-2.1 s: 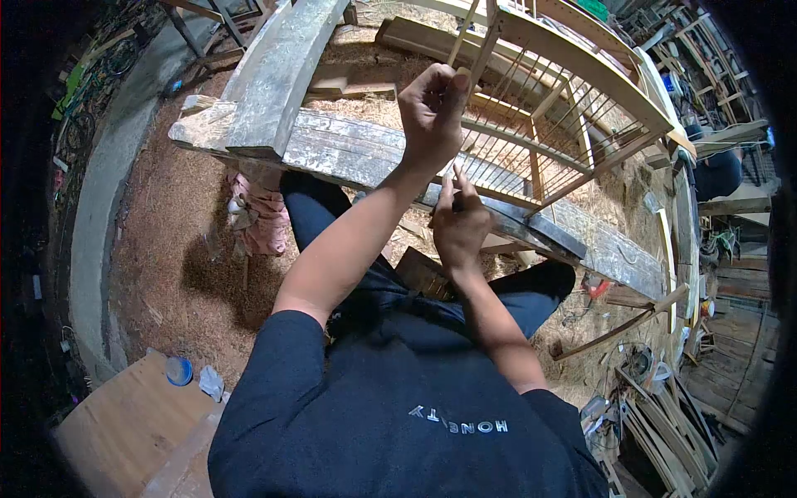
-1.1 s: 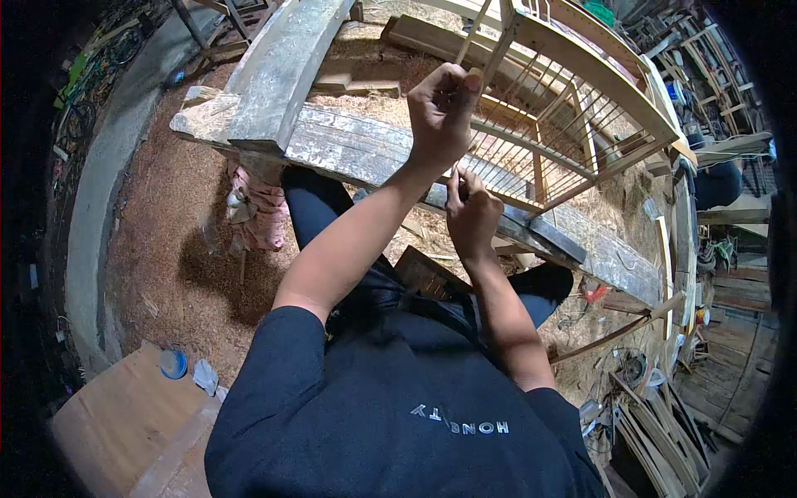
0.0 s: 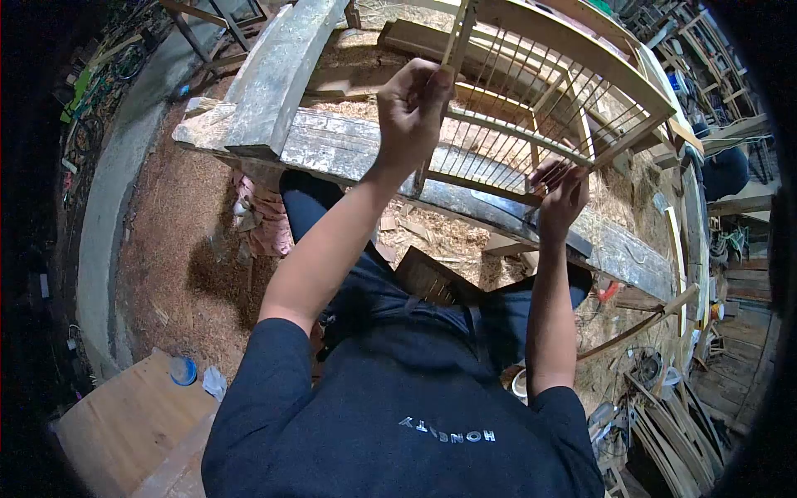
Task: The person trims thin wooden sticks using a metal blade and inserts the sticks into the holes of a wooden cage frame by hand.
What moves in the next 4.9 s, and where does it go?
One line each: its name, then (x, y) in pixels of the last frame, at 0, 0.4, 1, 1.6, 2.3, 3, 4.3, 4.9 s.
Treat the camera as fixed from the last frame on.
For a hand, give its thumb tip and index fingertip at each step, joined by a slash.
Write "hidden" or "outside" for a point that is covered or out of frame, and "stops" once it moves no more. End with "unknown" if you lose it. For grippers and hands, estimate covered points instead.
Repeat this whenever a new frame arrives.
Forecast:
left hand: (454, 75)/(454, 88) (439, 145)/(432, 144) (441, 165)/(440, 155) (444, 161)/(440, 155) (442, 161)/(439, 154) (441, 162)/(438, 155) (445, 165)/(443, 161) (441, 171)/(438, 166)

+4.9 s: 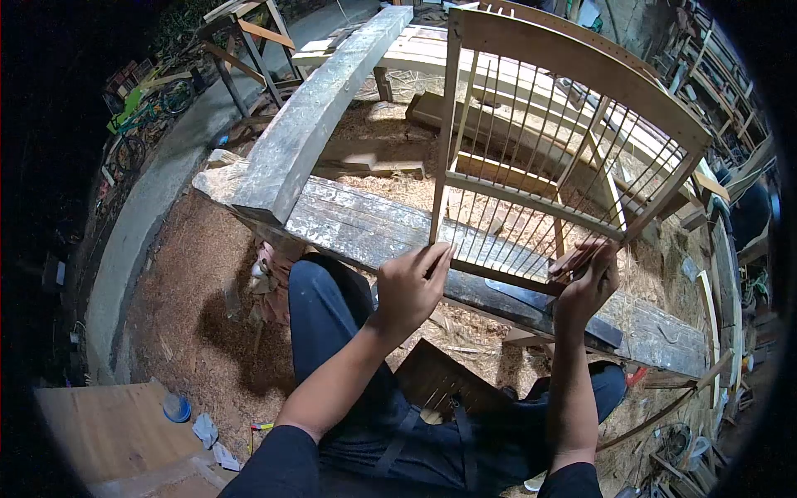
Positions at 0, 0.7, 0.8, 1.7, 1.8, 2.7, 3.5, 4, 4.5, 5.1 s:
wooden cage frame with thin bars: (554, 159) (552, 166) (552, 166) (556, 166) (553, 167) (550, 161) (541, 160) stops
thin wooden stick: (460, 208) (463, 202) (464, 202) (487, 130) (487, 126) (482, 113) (479, 105) (478, 90) (481, 80) (480, 81)
left hand: (447, 255)/(444, 250) (450, 243)/(448, 237) (449, 243)/(447, 237) (477, 154)/(462, 137) (478, 149)/(465, 136) (473, 131)/(464, 125) (474, 119)/(464, 114) (476, 98)/(463, 100) (482, 83)/(466, 79) (479, 90)/(468, 86)
right hand: (613, 246)/(578, 251) (613, 248)/(578, 252) (613, 248)/(579, 252) (613, 247)/(579, 252) (613, 246)/(579, 250) (613, 238)/(580, 246) (605, 228)/(574, 241) stops

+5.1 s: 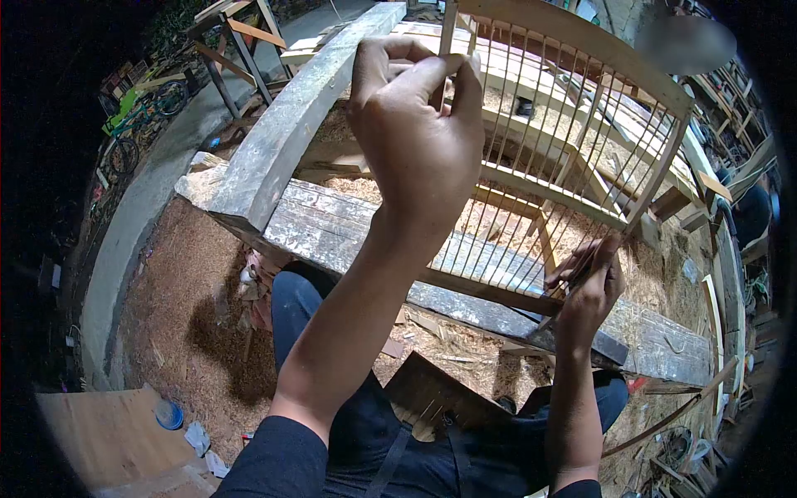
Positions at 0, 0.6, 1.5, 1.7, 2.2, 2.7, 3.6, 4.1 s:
thin wooden stick: (473, 60) (473, 58) (470, 61) (472, 60) (462, 97) hidden hidden hidden
left hand: (472, 70)/(459, 66) (479, 60)/(463, 52) (475, 55)/(447, 49) (473, 52)/(451, 45) (468, 64)/(455, 50) (448, 60)/(414, 42) (476, 60)/(439, 32) (463, 70)/(433, 42)

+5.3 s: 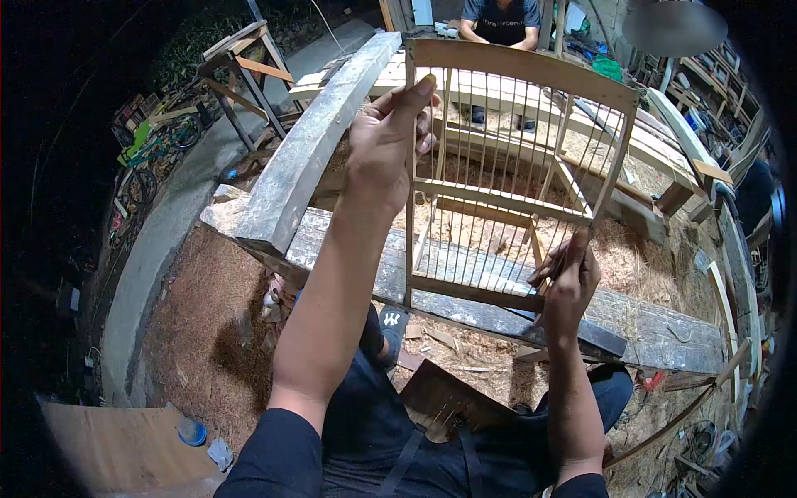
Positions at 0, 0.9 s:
left hand: (426, 83)/(431, 94) (435, 112)/(434, 112)

